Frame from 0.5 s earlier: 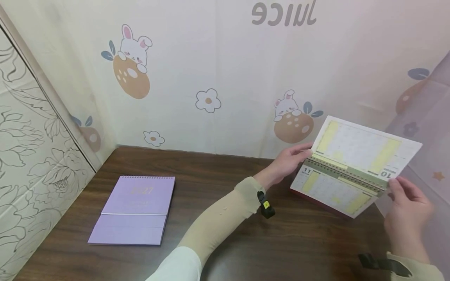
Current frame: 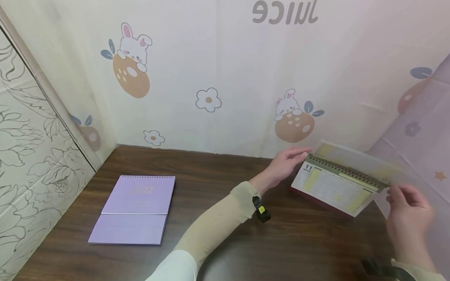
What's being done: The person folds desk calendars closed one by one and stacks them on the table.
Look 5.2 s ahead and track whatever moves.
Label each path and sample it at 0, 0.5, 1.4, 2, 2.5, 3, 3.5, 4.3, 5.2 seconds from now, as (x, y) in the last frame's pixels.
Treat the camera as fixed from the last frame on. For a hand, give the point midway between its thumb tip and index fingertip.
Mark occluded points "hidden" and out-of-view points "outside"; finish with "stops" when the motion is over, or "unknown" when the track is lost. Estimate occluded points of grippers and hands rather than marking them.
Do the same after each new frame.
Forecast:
red 2027 desk calendar: (337, 187) (338, 186) (335, 189) (334, 188) (336, 186) (337, 186) (330, 184) (301, 186) (262, 188)
left hand: (318, 153) (314, 157) (311, 166) (311, 168) (320, 167) (317, 167) (310, 165) (280, 169) (240, 175)
right hand: (400, 185) (396, 193) (389, 197) (386, 196) (382, 192) (386, 191) (382, 189) (350, 189) (304, 183)

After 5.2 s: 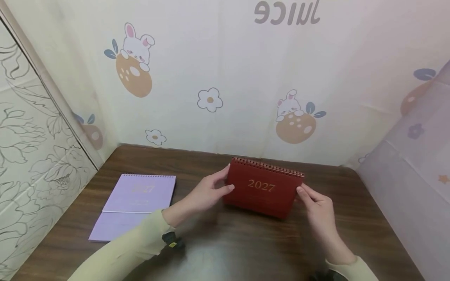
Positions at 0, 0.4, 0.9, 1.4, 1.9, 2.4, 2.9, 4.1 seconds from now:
red 2027 desk calendar: (262, 189) (247, 193) (244, 197) (243, 200) (243, 199) (243, 199) (243, 198) (239, 204)
left hand: (240, 175) (225, 183) (221, 188) (217, 194) (215, 203) (216, 206) (215, 206) (214, 199)
right hand: (305, 185) (289, 187) (284, 192) (284, 198) (281, 208) (281, 210) (283, 208) (280, 201)

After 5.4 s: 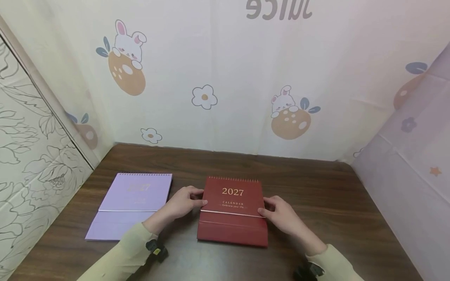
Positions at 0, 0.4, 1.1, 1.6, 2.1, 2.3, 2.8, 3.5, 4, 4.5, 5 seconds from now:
left hand: (213, 198) (213, 199) (221, 211) (230, 229) (230, 233) (230, 233) (232, 233) (213, 209) (211, 209) (212, 208) (215, 204)
right hand: (268, 206) (268, 207) (261, 210) (251, 226) (248, 236) (249, 238) (249, 234) (270, 217) stops

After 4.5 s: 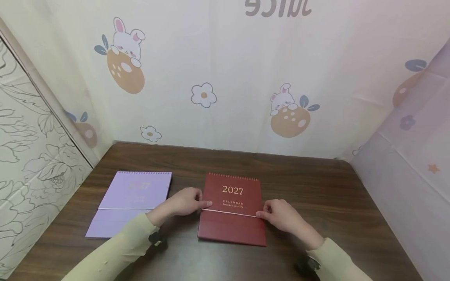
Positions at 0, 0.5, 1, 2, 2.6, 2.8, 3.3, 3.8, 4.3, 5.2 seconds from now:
red 2027 desk calendar: (232, 208) (233, 207) (233, 209) (212, 204) (187, 202) (176, 203) (157, 204) (146, 205) (137, 204) hidden
left hand: (212, 206) (215, 202) (216, 203) (194, 190) (169, 188) (160, 189) (143, 190) (128, 193) (121, 190) unknown
right hand: (269, 217) (269, 217) (269, 217) (249, 213) (223, 212) (213, 212) (194, 214) (182, 213) (175, 211) unknown

